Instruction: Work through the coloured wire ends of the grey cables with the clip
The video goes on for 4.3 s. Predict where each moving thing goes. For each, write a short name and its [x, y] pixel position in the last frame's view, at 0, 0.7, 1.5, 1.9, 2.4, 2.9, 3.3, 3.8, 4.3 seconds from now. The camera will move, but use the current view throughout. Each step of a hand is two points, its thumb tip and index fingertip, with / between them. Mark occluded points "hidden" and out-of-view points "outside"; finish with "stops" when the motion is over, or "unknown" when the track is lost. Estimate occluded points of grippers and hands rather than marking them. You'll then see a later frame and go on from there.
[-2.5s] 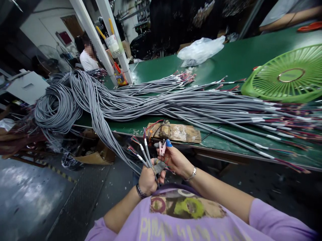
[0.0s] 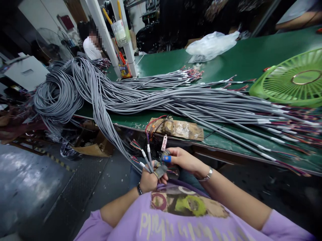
bunch of grey cables with coloured wire ends: [148, 165] [148, 155] [147, 161] [143, 162] [145, 156] [146, 156] [148, 162] [144, 158] [148, 154]
left hand: [166, 164]/[163, 172] [166, 154]/[163, 161] [163, 160]/[161, 166] [160, 161]/[159, 167] [162, 154]/[161, 159] [163, 154]/[161, 160] [165, 162]/[163, 168] [161, 156]/[161, 163] [164, 153]/[163, 161]
right hand: [164, 159]/[167, 161] [168, 136]/[163, 145] [168, 160]/[170, 164] [163, 155]/[167, 159] [168, 137]/[163, 145] [170, 136]/[163, 146] [164, 157]/[166, 161] [167, 138]/[163, 145] [166, 136]/[163, 145]

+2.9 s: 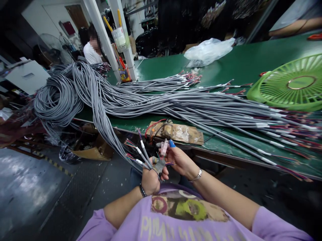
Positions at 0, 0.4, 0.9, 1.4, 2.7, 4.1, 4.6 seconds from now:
bunch of grey cables with coloured wire ends: [146, 161] [148, 167] [144, 163] [148, 159] [148, 158] [140, 165] [142, 167]
left hand: [163, 159]/[162, 165] [165, 167]/[163, 173] [161, 160]/[161, 167] [164, 157]/[163, 165] [165, 157]/[164, 164] [155, 162]/[155, 168] [159, 165]/[156, 169]
right hand: [170, 140]/[163, 150] [164, 162]/[166, 165] [167, 142]/[163, 149] [166, 140]/[163, 149] [169, 139]/[163, 150] [159, 162]/[162, 165] [155, 162]/[158, 166]

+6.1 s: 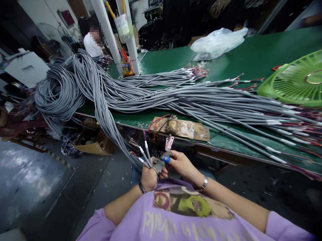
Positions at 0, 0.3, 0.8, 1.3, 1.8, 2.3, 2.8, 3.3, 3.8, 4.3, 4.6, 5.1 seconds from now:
bunch of grey cables with coloured wire ends: [147, 161] [144, 161] [148, 155] [151, 151] [151, 154] [149, 154] [150, 154] [149, 158] [150, 156] [149, 157] [151, 162] [151, 161]
left hand: [164, 159]/[163, 166] [160, 158]/[159, 163] [166, 158]/[164, 161] [171, 154]/[169, 157] [170, 157]/[168, 160] [167, 155]/[165, 159] [168, 154]/[167, 159] [168, 158]/[165, 162] [169, 154]/[166, 158] [167, 155]/[165, 160] [169, 161]/[167, 168] [168, 161]/[167, 166]
right hand: [164, 157]/[167, 162] [164, 159]/[165, 161] [174, 140]/[168, 149] [172, 137]/[168, 143] [174, 137]/[168, 143] [172, 140]/[170, 147] [171, 135]/[166, 141] [175, 136]/[166, 142] [172, 137]/[166, 144] [176, 137]/[167, 143] [170, 155]/[171, 158] [174, 154]/[172, 159]

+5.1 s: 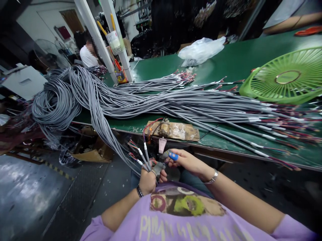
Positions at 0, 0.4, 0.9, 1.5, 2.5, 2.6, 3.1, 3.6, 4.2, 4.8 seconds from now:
bunch of grey cables with coloured wire ends: [146, 164] [150, 168] [140, 164] [146, 155] [144, 161] [145, 162] [148, 158] [148, 158] [144, 164] [145, 160]
left hand: [162, 162]/[162, 168] [168, 169]/[166, 172] [156, 160]/[156, 166] [161, 158]/[161, 164] [162, 163]/[161, 168] [161, 162]/[161, 167] [164, 155]/[164, 163] [163, 156]/[162, 163] [160, 160]/[160, 163] [158, 155]/[159, 159]
right hand: [166, 156]/[166, 161] [161, 163]/[162, 166] [162, 161]/[167, 163] [163, 144]/[162, 152] [165, 140]/[161, 147] [164, 142]/[161, 147] unknown

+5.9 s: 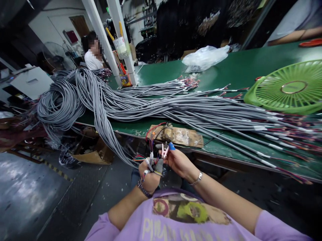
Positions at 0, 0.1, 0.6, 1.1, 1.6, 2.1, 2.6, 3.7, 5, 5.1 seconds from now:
bunch of grey cables with coloured wire ends: [150, 164] [153, 164] [154, 164] [145, 169] [164, 182] [142, 176] [149, 170] stops
left hand: [162, 161]/[158, 166] [163, 161]/[158, 167] [163, 164]/[159, 168] [155, 166]/[163, 171] [173, 196]/[176, 187] [150, 173]/[156, 174] [162, 168]/[165, 170] [164, 171]/[164, 178] [165, 173]/[162, 181] [162, 172]/[161, 179]
right hand: [167, 144]/[163, 150] [167, 143]/[162, 149] [170, 142]/[162, 148] [172, 158]/[170, 161] [175, 184]/[174, 183] [163, 178]/[161, 180] [160, 184]/[162, 189] [163, 167]/[165, 172] [160, 169]/[161, 171] [160, 168]/[161, 172]

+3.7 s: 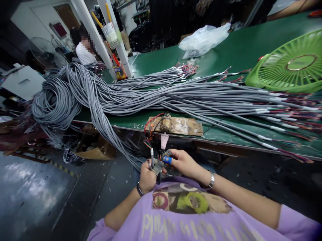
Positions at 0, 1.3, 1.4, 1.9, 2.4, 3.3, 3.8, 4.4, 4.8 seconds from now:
bunch of grey cables with coloured wire ends: [152, 163] [152, 163] [151, 164] [152, 163] [149, 161] [151, 152] [154, 150] [152, 155] [153, 152]
left hand: [163, 162]/[164, 168] [165, 163]/[162, 171] [162, 162]/[161, 170] [164, 162]/[163, 170] [160, 159]/[160, 164] [161, 154]/[160, 157] [163, 153]/[163, 158] [166, 157]/[164, 162] [166, 152]/[165, 157]
right hand: [162, 158]/[165, 162] [160, 160]/[161, 162] [160, 159]/[161, 162] [160, 158]/[163, 162] [165, 158]/[164, 159] [165, 137]/[164, 145] [167, 133]/[162, 141] [165, 139]/[163, 144] [166, 133]/[160, 140]

